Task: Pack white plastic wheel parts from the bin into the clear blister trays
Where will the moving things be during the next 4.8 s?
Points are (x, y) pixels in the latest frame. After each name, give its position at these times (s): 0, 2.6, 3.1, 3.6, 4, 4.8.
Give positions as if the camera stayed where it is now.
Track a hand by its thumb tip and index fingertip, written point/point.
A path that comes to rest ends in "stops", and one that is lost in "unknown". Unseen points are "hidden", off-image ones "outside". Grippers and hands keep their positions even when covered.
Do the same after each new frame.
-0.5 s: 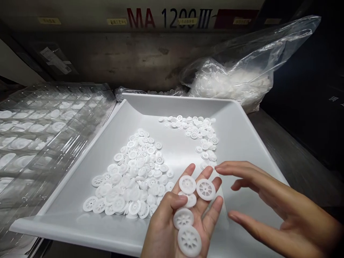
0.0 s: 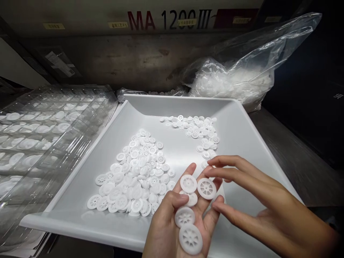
handful of white plastic wheels: (191, 211) (182, 199) (181, 205) (185, 207) (189, 206) (189, 201)
white plastic spoked wheel: hidden (185, 194) (183, 200) (188, 203) (192, 204) (136, 173)
left hand: (189, 191)/(191, 169) (176, 180)/(185, 158) (190, 220)/(185, 162) (193, 222)/(190, 162) (185, 196)/(192, 163) (178, 180)/(190, 162)

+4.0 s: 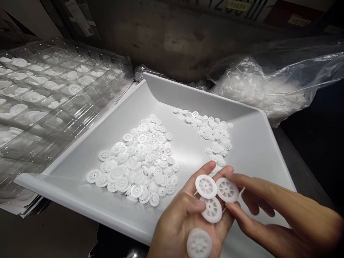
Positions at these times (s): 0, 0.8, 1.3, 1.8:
handful of white plastic wheels: (207, 211) (202, 204) (197, 217) (198, 231)
white plastic spoked wheel: (227, 190) (219, 184) hidden hidden
white plastic spoked wheel: (211, 209) (152, 160) (127, 139) hidden
left hand: (206, 200)/(214, 165) (195, 179)/(207, 163) (195, 178)/(197, 180) (204, 189)/(197, 161)

